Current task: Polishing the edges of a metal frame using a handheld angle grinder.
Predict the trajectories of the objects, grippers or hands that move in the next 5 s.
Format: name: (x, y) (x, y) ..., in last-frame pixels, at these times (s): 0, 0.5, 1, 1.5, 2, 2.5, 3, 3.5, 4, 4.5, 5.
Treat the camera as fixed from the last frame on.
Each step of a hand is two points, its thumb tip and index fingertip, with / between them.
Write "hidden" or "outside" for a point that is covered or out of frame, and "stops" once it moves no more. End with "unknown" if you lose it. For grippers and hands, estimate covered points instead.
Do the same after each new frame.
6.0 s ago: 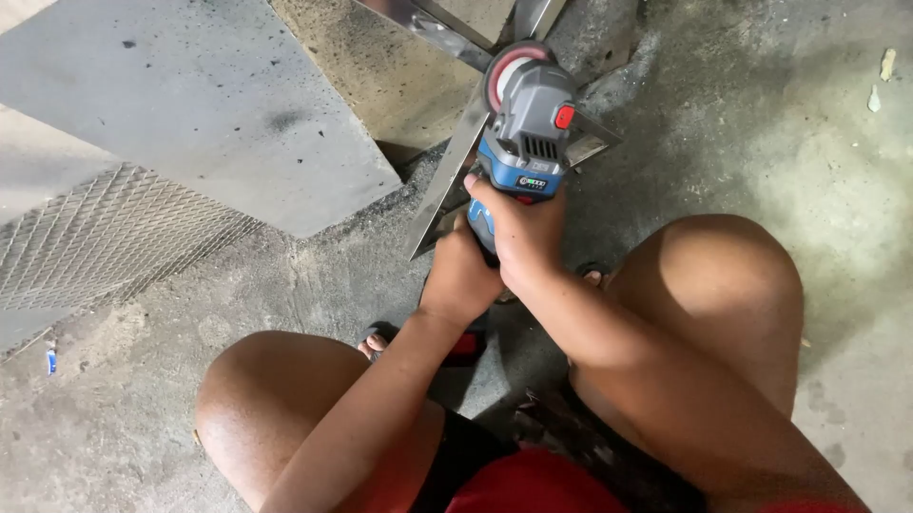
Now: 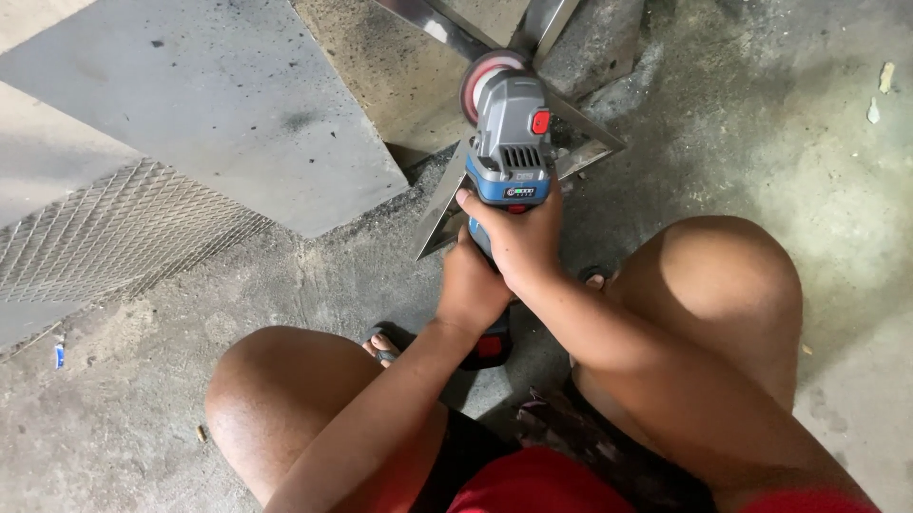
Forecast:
blue and grey cordless angle grinder: (506, 178) (488, 166) (509, 173) (503, 166) (500, 167) (487, 169) (518, 185) (516, 182) stops
right hand: (452, 193)/(499, 162) (429, 181)/(488, 138) (453, 181)/(505, 153) (436, 171)/(495, 146) (432, 174)/(493, 152) (425, 182)/(472, 147) (459, 186)/(506, 170) (457, 187)/(502, 169) (450, 181)/(495, 166) (444, 186)/(493, 167) (455, 190)/(499, 167)

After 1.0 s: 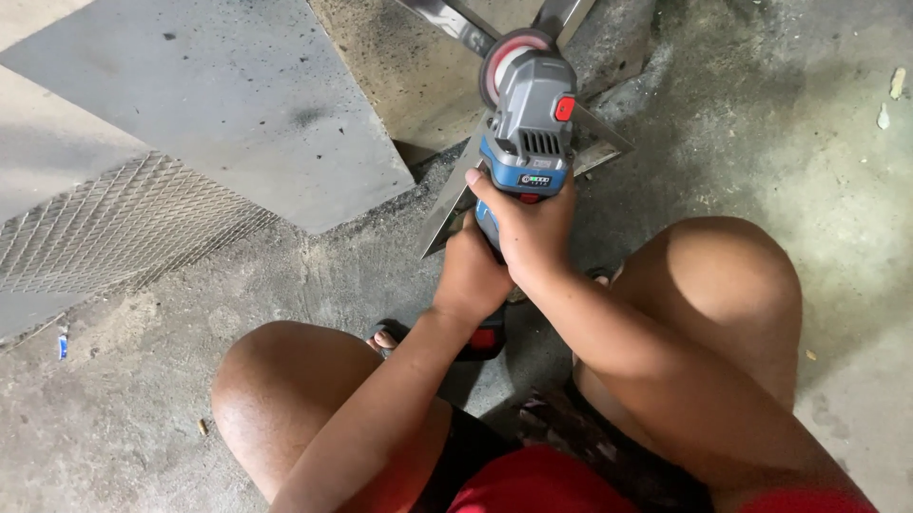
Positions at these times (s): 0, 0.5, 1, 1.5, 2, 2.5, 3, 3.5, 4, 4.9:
blue and grey cordless angle grinder: (519, 168) (514, 161) (511, 162) (499, 164) (528, 181) (526, 178) (522, 177) (518, 177) (519, 177) (534, 181)
left hand: (533, 251)/(489, 218) (535, 243)/(486, 214) (534, 243)/(480, 213) (527, 244)/(478, 218) (533, 273)/(489, 239) (535, 266)/(488, 232) (525, 257)/(483, 231) (527, 258)/(483, 233) (525, 261)/(483, 236) (525, 266)/(487, 236)
right hand: (464, 175)/(516, 148) (449, 164)/(507, 140) (445, 167)/(505, 146) (438, 175)/(485, 141) (470, 180)/(517, 166) (468, 181)/(513, 164) (461, 175)/(506, 162) (456, 181)/(504, 162) (466, 185)/(509, 162) (482, 180)/(523, 168)

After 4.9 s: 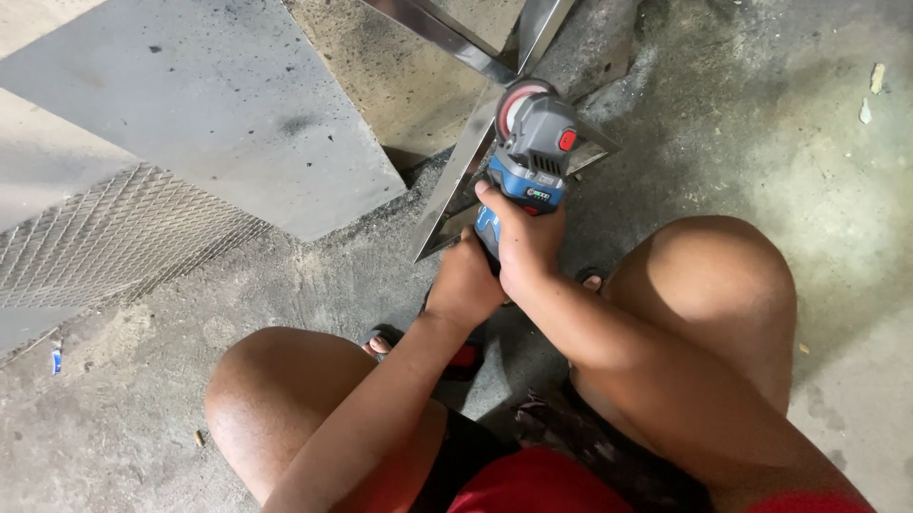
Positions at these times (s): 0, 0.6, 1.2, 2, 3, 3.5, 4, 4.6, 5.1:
right hand: (469, 182)/(510, 169) (464, 185)/(510, 171) (482, 185)/(510, 179) (483, 188)/(502, 181) (484, 170)/(509, 169) stops

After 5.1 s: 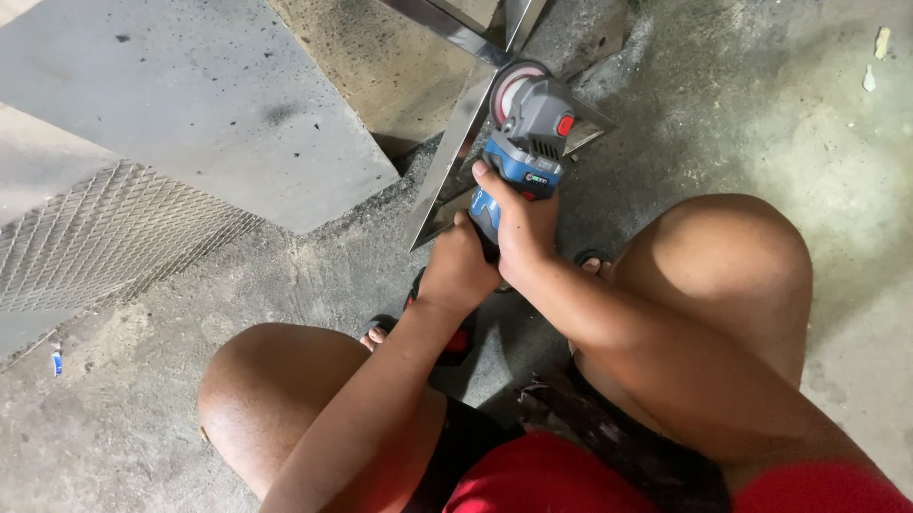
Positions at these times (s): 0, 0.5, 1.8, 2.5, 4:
right hand: (466, 159)/(504, 150) (455, 165)/(496, 151) (456, 172)/(498, 155) (450, 178)/(491, 164) (463, 164)/(504, 152)

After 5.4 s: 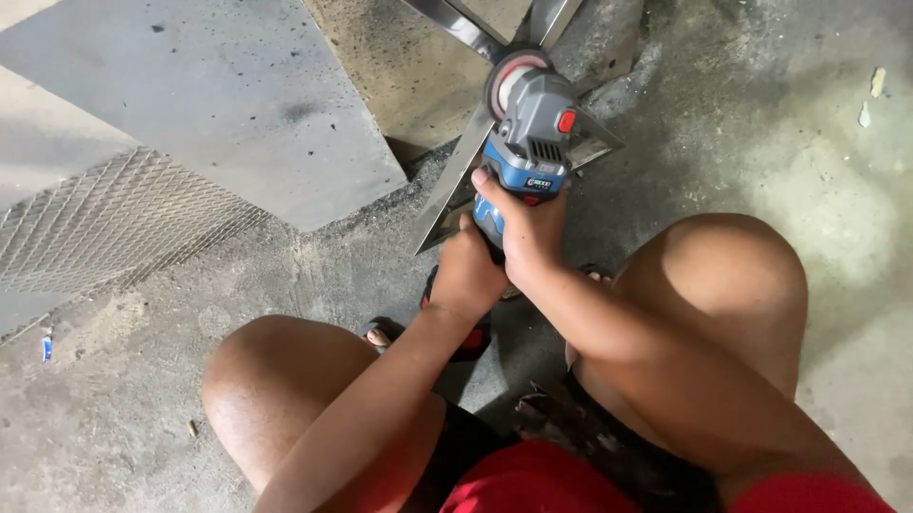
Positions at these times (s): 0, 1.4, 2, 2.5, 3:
blue and grey cordless angle grinder: (521, 171) (503, 159) (506, 161) (506, 157) (539, 158)
left hand: (512, 253)/(472, 221) (527, 247)/(482, 221) (527, 244)/(482, 214) (525, 244)/(481, 212) (526, 271)/(505, 227)
right hand: (463, 168)/(508, 154) (436, 175)/(486, 137) (441, 172)/(490, 135) (444, 178)/(479, 148) (489, 161)/(517, 143)

